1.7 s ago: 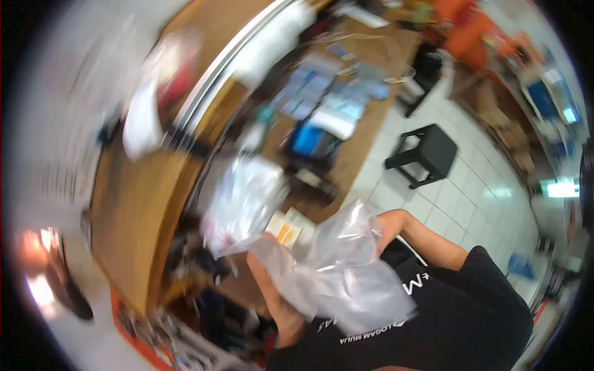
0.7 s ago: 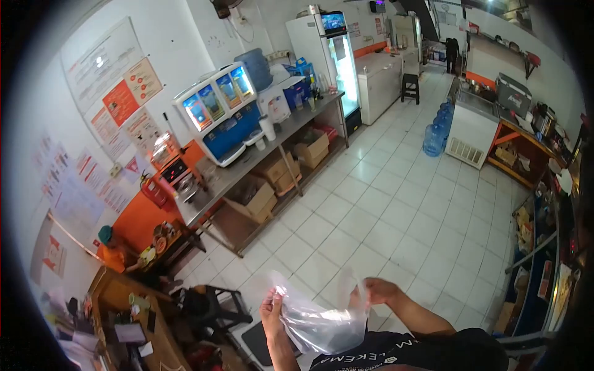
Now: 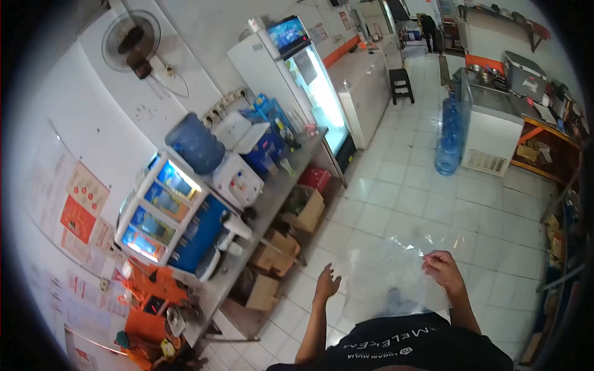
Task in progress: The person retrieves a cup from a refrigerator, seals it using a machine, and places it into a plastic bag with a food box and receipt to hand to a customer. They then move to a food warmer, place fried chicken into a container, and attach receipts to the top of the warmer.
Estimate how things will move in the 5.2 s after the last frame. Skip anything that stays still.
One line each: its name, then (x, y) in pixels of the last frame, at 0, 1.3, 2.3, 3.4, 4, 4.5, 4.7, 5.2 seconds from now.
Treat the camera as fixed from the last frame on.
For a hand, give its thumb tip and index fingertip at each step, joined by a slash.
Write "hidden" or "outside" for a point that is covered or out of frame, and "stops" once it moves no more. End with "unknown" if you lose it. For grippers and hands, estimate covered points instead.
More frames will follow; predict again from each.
clear plastic bag: (390, 276) (315, 98) (305, 58) (315, 68) (398, 138) (471, 311) outside hidden
glass refrigerator door: (318, 100) (306, 80) (362, 85) (342, 89) hidden hidden hidden hidden
plastic cup of amber drink: hidden hidden (286, 74) (311, 99) (376, 197) (437, 329) outside hidden
left hand: (339, 275)/(332, 264) (306, 131)/(309, 134) (291, 77)/(277, 70) (319, 98)/(305, 99) (372, 184)/(369, 208) (426, 310)/(434, 350) (455, 361)/outside unknown
right hand: (428, 257)/(425, 258) (297, 91)/(301, 92) (383, 92)/(384, 91) (357, 107)/(357, 105) (314, 170)/(311, 173) (431, 311)/(438, 338) (451, 370)/outside unknown

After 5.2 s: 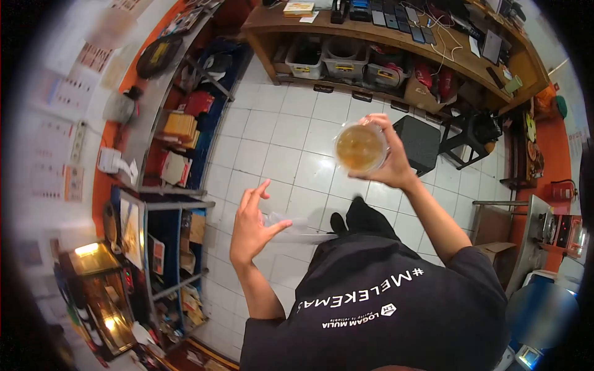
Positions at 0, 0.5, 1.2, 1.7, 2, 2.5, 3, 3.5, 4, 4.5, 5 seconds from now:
clear plastic bag: (297, 232) (270, 78) (273, 11) outside (281, 18) outside hidden hidden hidden hidden hidden
plastic cup of amber drink: (360, 148) (354, 36) (319, 14) (340, 26) (367, 48) (448, 136) (508, 242) (557, 235) (552, 229) (551, 229) (552, 216)
left hand: (288, 225)/(270, 182) (250, 88)/(249, 80) (255, 10)/(256, 10) outside outside (420, 77)/(445, 69) (506, 237)/(531, 238) (553, 237)/(564, 234) (550, 231)/(558, 226) (547, 232)/(557, 224) (543, 219)/(541, 210)
right hand: (352, 178)/(363, 123) (344, 45)/(358, 27) (311, 15)/(327, 11) (327, 22)/(348, 25) (355, 41)/(377, 49) (434, 116)/(461, 145) (499, 232)/(509, 255) (510, 271)/(511, 275) (527, 270)/(528, 271) (556, 258)/(558, 258) (573, 236)/(580, 229)

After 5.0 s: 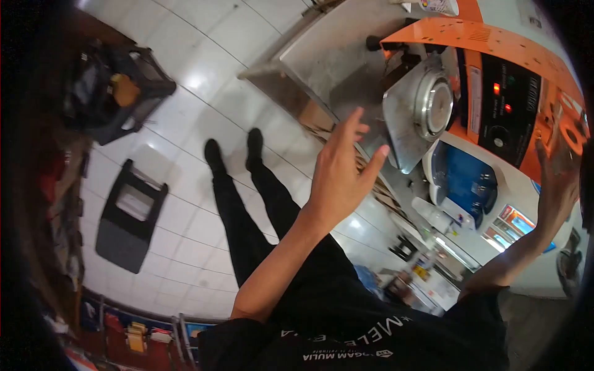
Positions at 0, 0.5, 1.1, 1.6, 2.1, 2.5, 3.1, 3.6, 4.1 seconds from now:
plastic cup of amber drink: (436, 106) (397, 94) hidden hidden hidden hidden hidden hidden hidden
metal sliding tray of cup sealer: (416, 113) (421, 110) (453, 82) (453, 70) (449, 76) (449, 76) (428, 69) (431, 76) (430, 80)
left hand: (386, 151)/(360, 108) (396, 144)/(389, 125) (440, 95)/(431, 88) (463, 102)/(457, 83) (443, 96)/(434, 84) (442, 98)/(433, 87) (436, 95)/(427, 91) (431, 91)/(425, 90) (432, 91)/(423, 88)

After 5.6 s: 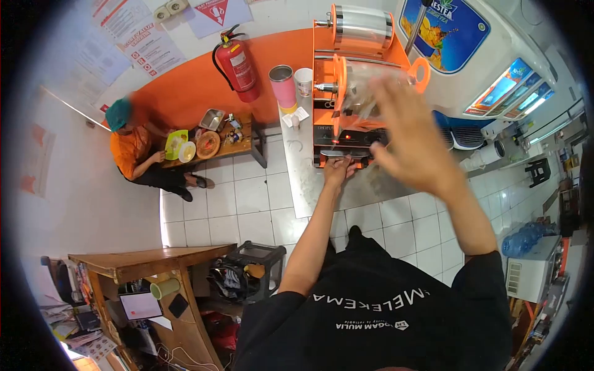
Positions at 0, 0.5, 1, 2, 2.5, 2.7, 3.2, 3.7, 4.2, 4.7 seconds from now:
plastic cup of amber drink: hidden (346, 157) (342, 173) (345, 253) outside outside outside outside outside outside
metal sliding tray of cup sealer: (336, 154) (346, 173) (346, 183) (346, 183) hidden hidden hidden hidden hidden hidden
left hand: (349, 155)/(349, 157) (349, 198)/(350, 200) (343, 231)/(335, 226) (362, 268)/(312, 288) outside outside outside outside outside outside
right hand: (388, 119)/(384, 71) (372, 130)/(360, 63) (381, 175)/(370, 182) (349, 200)/(340, 210) (336, 238)/(331, 236) (342, 369)/(334, 362) outside outside outside outside

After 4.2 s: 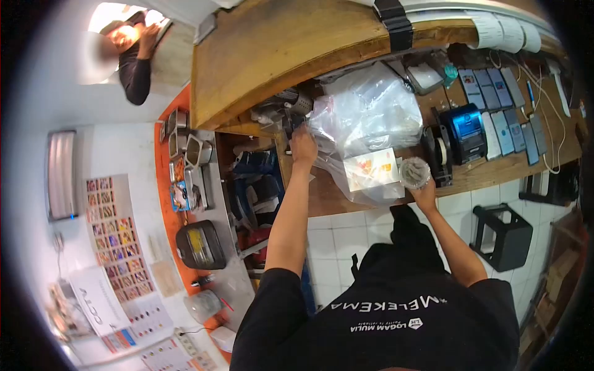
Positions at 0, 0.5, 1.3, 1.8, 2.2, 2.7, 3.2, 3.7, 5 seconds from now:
clear plastic bag: (351, 174) (357, 172) (280, 202) (300, 202) (319, 203) (324, 240) (352, 238) (355, 217) (326, 183)
left hand: (312, 136)/(302, 124) (306, 156)/(308, 156) (233, 187)/(245, 202) (259, 204)/(268, 203) (287, 224)/(289, 215) (319, 229)/(315, 231) (338, 212)/(339, 228) (329, 192)/(333, 194) (250, 189)/(245, 188)
right hand: (405, 183)/(415, 165) (370, 189)/(381, 167) (248, 187)/(253, 188) (278, 178)/(281, 183) (296, 177)/(301, 183) (306, 216)/(319, 215) (342, 176)/(342, 179) (356, 132)/(354, 154) (401, 185)/(403, 187)

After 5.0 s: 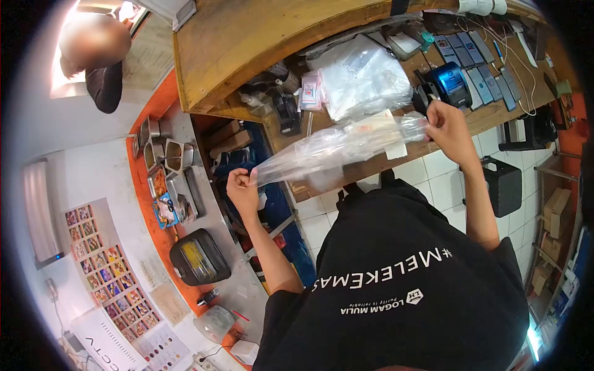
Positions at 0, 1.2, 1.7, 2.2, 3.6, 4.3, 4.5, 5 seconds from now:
clear plastic bag: (336, 150) (339, 130) (311, 188) (316, 179) (308, 173) (298, 172) (300, 168) (304, 159)
white food box with orange lettering: (373, 133) (373, 133) (373, 133) (373, 133) (280, 119) (322, 161) stops
left hand: (256, 172)/(250, 172) (321, 159)/(316, 147) (247, 218)/(244, 208) (267, 214)/(267, 208) (286, 189)/(267, 159) (265, 202)/(252, 169) (265, 197)/(261, 166) (287, 191)/(283, 165)
right hand: (423, 127)/(426, 129) (331, 152)/(320, 139) (352, 191)/(349, 187) (324, 187)/(321, 180) (320, 128)/(275, 90) (329, 159)/(311, 145) (353, 165)/(342, 152) (280, 63)/(284, 59)

